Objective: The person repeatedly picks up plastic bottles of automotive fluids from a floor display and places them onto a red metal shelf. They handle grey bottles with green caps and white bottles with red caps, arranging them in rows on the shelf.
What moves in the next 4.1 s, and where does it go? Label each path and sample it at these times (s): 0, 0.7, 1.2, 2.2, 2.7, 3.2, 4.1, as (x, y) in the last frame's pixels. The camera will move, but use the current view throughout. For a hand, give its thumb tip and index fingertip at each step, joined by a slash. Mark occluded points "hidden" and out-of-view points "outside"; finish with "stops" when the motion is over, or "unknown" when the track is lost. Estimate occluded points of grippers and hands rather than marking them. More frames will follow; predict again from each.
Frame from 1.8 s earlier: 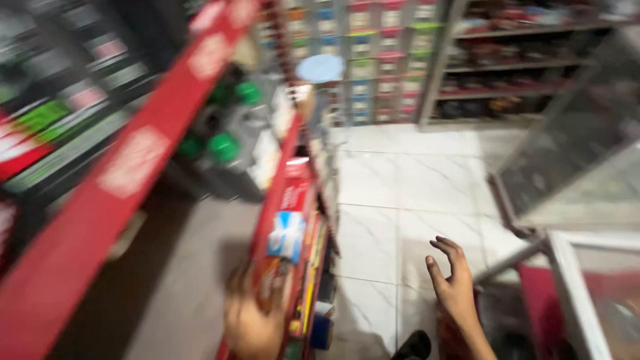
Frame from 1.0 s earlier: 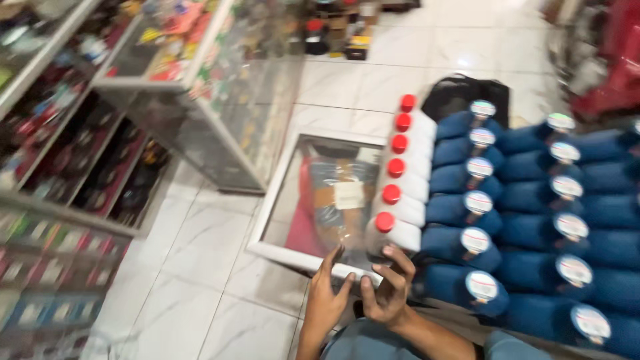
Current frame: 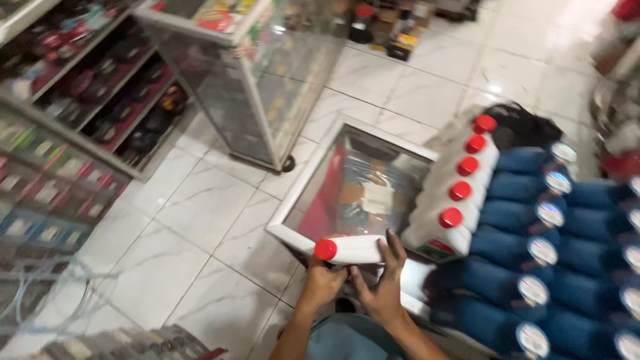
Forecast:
white coolant bottle with red cap: (352, 250) (172, 340) outside hidden hidden hidden hidden
left hand: (353, 268)/(346, 243) (185, 350)/(143, 348) outside unknown
right hand: (352, 271)/(379, 242) (199, 328)/(186, 292) outside outside outside unknown

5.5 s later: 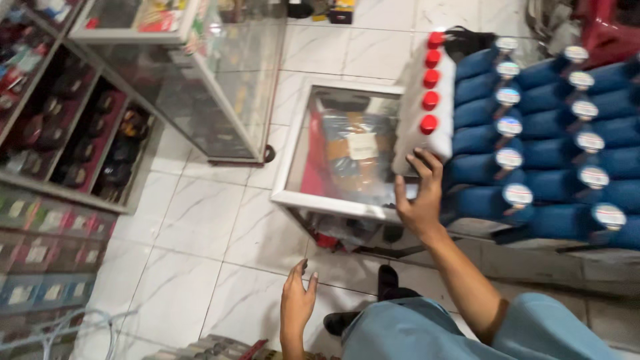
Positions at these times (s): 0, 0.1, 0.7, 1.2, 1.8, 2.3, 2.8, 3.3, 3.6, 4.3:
white coolant bottle with red cap: (423, 146) (423, 146) (429, 135) (409, 141) (369, 166) (389, 214) outside outside outside outside
left hand: (315, 274)/(304, 260) (341, 261)/(332, 248) (408, 155)/(394, 128) (422, 146)/(408, 132) (368, 166)/(369, 150) (370, 221)/(385, 204) outside outside unknown
right hand: (399, 178)/(411, 157) (397, 158)/(428, 132) (396, 165)/(435, 134) (388, 173)/(422, 146) (357, 189)/(380, 173) (371, 228)/(397, 218) outside outside unknown

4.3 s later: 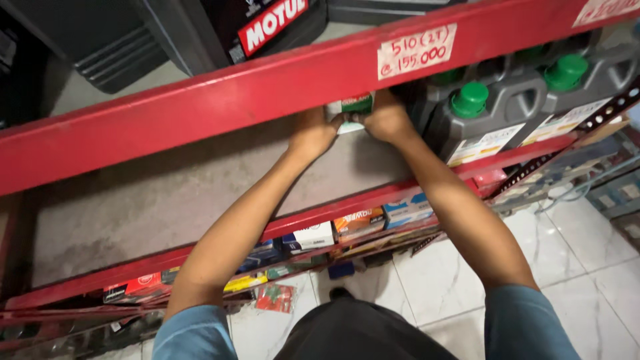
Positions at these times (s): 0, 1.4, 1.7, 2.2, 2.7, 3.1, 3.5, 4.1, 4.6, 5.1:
white coolant bottle with red cap: (350, 110) (365, 88) stops
white coolant bottle with red cap: outside outside outside outside outside outside outside outside outside (355, 233)
left hand: (346, 116)/(327, 86) (337, 119)/(319, 95) (302, 257)/(290, 234) outside outside outside outside outside outside (375, 249)/(335, 211)
right hand: (352, 116)/(365, 79) (335, 151)/(349, 106) (333, 179)/(331, 151) (294, 260)/(284, 250) outside outside outside outside outside (366, 236)/(370, 187)

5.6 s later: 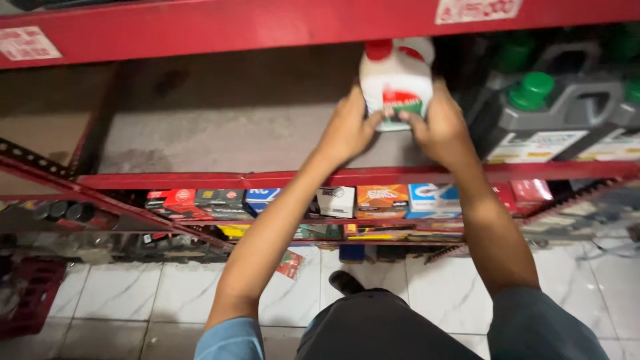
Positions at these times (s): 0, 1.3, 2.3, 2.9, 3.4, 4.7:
white coolant bottle with red cap: (396, 88) (409, 52) hidden hidden hidden hidden
left hand: (387, 111)/(371, 79) (397, 84)/(365, 41) (326, 358)/outside outside outside outside
right hand: (403, 113)/(419, 84) (406, 76)/(451, 33) (318, 326)/(306, 324) outside outside outside

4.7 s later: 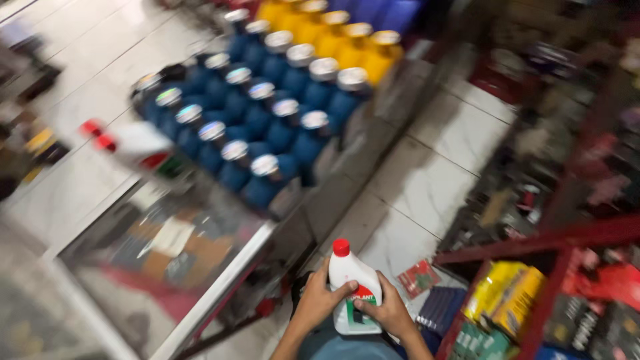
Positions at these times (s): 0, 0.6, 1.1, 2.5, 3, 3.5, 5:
white coolant bottle with red cap: (355, 290) (530, 339) outside outside outside hidden hidden
white coolant bottle with red cap: (142, 152) hidden hidden hidden hidden hidden (130, 250)
left hand: (355, 285)/(343, 262) (511, 348)/(527, 324) outside outside outside outside (150, 260)/(128, 240)
right hand: (355, 302)/(359, 279) (510, 348)/(551, 351) outside outside outside outside (258, 323)/(261, 317)

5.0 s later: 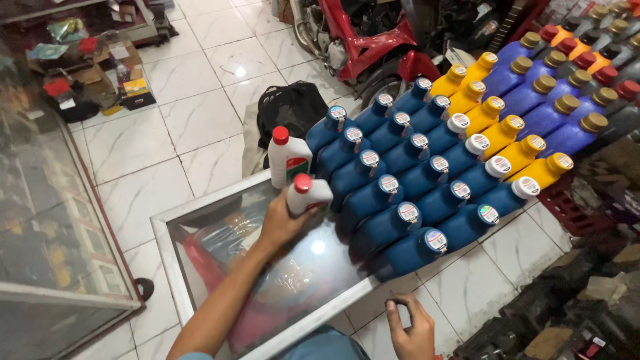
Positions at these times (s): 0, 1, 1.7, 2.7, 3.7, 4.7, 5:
white coolant bottle with red cap: (309, 196) outside outside hidden hidden hidden hidden
white coolant bottle with red cap: (290, 158) hidden hidden hidden hidden (305, 194) (286, 198)
left hand: (315, 211)/(301, 187) outside/(456, 354) outside unknown
right hand: (390, 303)/(392, 299) outside outside unknown

